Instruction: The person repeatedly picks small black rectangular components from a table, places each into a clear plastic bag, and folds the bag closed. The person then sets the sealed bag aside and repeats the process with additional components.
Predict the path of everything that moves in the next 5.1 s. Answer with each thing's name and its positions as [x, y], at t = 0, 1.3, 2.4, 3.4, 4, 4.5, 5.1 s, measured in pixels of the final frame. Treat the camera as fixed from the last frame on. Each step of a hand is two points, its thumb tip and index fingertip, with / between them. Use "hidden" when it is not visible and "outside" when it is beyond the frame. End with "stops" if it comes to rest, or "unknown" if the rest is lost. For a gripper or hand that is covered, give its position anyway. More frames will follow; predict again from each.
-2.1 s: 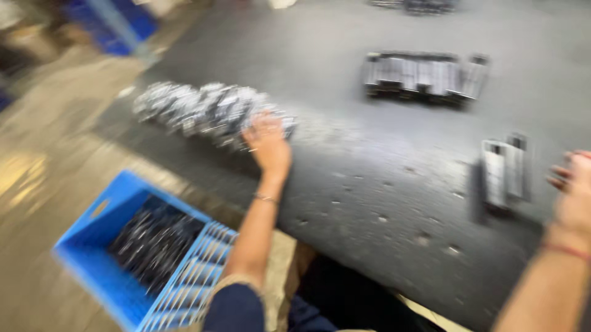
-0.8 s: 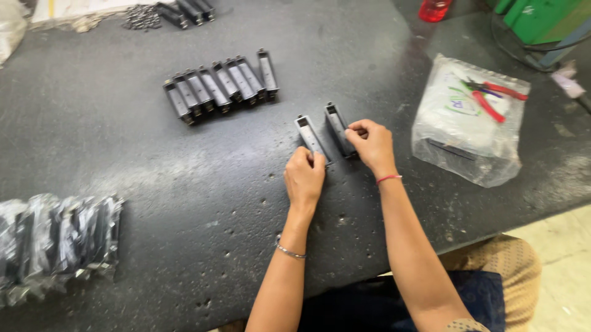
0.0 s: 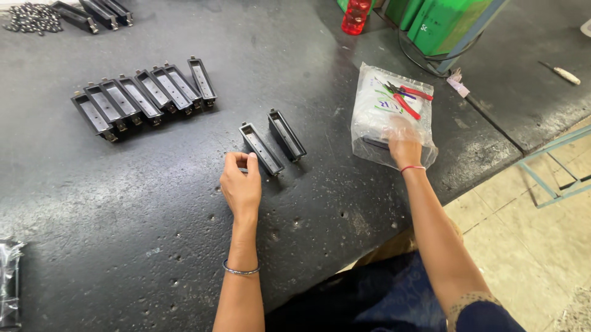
small clear plastic bag: hidden [395, 151] [363, 165] [282, 152] [253, 162] stops
large printed pack of plastic bags: [392, 117] [392, 117] [392, 117] [392, 117] [387, 104] stops
left hand: [251, 154]/[246, 160] [281, 152]/[276, 156] [349, 196]/[341, 179] [265, 149]/[273, 156] [226, 146]/[229, 153] [228, 145]/[231, 151] [226, 147]/[222, 149]
right hand: [387, 124]/[388, 110] [387, 145]/[394, 147] [358, 187]/[360, 182] [401, 124]/[407, 118] [361, 100]/[370, 94] [365, 97]/[380, 95] [361, 141]/[364, 139]

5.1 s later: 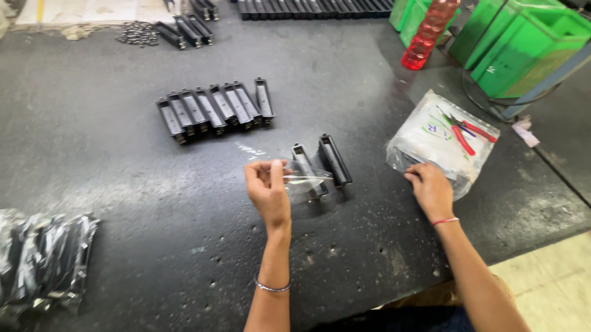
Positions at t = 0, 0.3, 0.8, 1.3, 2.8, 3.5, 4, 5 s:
small clear plastic bag: [295, 178] [298, 166] [321, 208] [288, 238] [302, 231] [308, 233] [299, 229] [289, 226]
large printed pack of plastic bags: [443, 145] [450, 151] [442, 159] stops
left hand: [275, 162]/[271, 164] [282, 160]/[280, 152] [289, 181]/[296, 168] [276, 176]/[254, 145] [281, 170]/[280, 189] [277, 171]/[277, 183] [274, 173]/[273, 175] [280, 170]/[281, 178]
right hand: [406, 175]/[410, 173] [424, 186]/[426, 185] [316, 187]/[304, 155] [292, 209]/[288, 203] [295, 170]/[291, 176] [289, 174]/[291, 179] [286, 178]/[287, 176] [290, 170]/[290, 175]

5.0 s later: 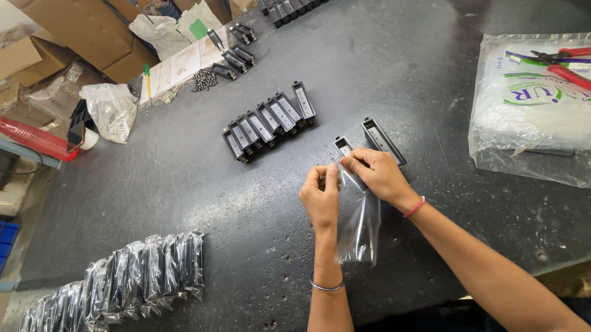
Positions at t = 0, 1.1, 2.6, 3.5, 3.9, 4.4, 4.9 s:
small clear plastic bag: [356, 217] [368, 219] [320, 223] [391, 159] [356, 176] [305, 199] [304, 194]
left hand: [334, 165]/[337, 171] [327, 163]/[331, 176] [311, 168]/[310, 155] [408, 210]/[405, 205] [307, 171]/[316, 167] [274, 191]/[263, 186] [325, 191]/[322, 157]
right hand: [344, 162]/[347, 166] [347, 160]/[348, 164] [354, 198]/[332, 199] [353, 155]/[356, 127] [335, 204]/[326, 157] [331, 234]/[314, 187] [340, 212]/[326, 178]

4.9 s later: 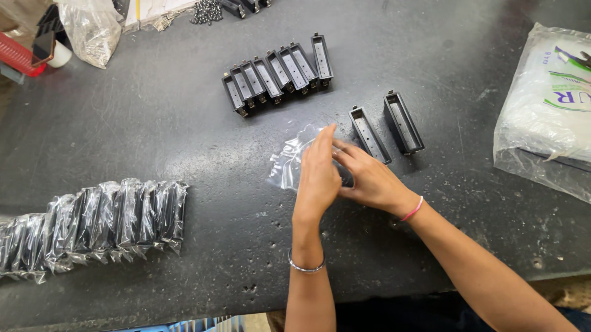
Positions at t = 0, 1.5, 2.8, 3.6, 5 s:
black rectangular plastic component: [369, 136] [348, 154] [319, 162] [333, 185] [343, 170]
small clear plastic bag: [303, 161] [312, 156] [335, 152] [342, 182] [339, 173]
left hand: [325, 162]/[329, 125] [346, 138]/[344, 131] [301, 137]/[304, 125] [338, 159]/[330, 155] [315, 129]/[307, 133]
right hand: [337, 187]/[329, 149] [357, 168]/[343, 149] [382, 135]/[371, 131] [388, 127]/[378, 126] [346, 158]/[344, 141]

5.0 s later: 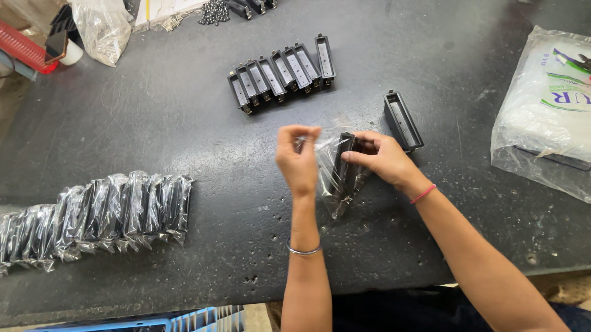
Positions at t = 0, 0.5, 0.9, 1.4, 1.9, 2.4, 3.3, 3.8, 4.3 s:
small clear plastic bag: [340, 171] [344, 166] [339, 167] [342, 165] [339, 166] [342, 162] [349, 153] stops
left hand: [317, 126]/[310, 131] [343, 149]/[335, 145] [338, 137]/[329, 138] [339, 138]/[339, 132] [345, 146]/[318, 124] [352, 147]/[336, 132] [354, 150]/[348, 140] [353, 152]/[341, 139] [345, 152]/[348, 137]
right hand: [347, 156]/[346, 140] [353, 146]/[350, 133] [343, 159]/[338, 139] [347, 155]/[342, 140] [349, 162]/[339, 136] [366, 131]/[364, 113] [368, 139]/[360, 128] [363, 140]/[355, 131] [359, 136]/[357, 132]

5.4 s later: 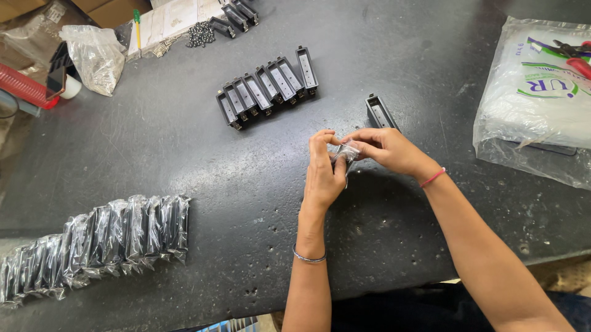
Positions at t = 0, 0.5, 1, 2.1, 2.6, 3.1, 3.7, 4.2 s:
black rectangular plastic component: [343, 161] [339, 160] [339, 161] [345, 162] [346, 160] [354, 156] [349, 158] [341, 176]
small clear plastic bag: [344, 158] [341, 156] [341, 158] [346, 159] [348, 158] [356, 154] [351, 155] [340, 174]
left hand: [341, 156]/[336, 141] [342, 156]/[342, 151] [343, 153]/[331, 148] [349, 153]/[350, 140] [350, 153]/[349, 140] [356, 153]/[351, 140] [352, 154]/[351, 149] [339, 157]/[335, 151]
right hand: [354, 145]/[343, 141] [351, 141]/[345, 137] [349, 141]/[345, 139] [358, 135]/[353, 135] [360, 144]/[349, 138] [362, 141]/[360, 138] [361, 144]/[352, 142] [351, 153]/[349, 145]

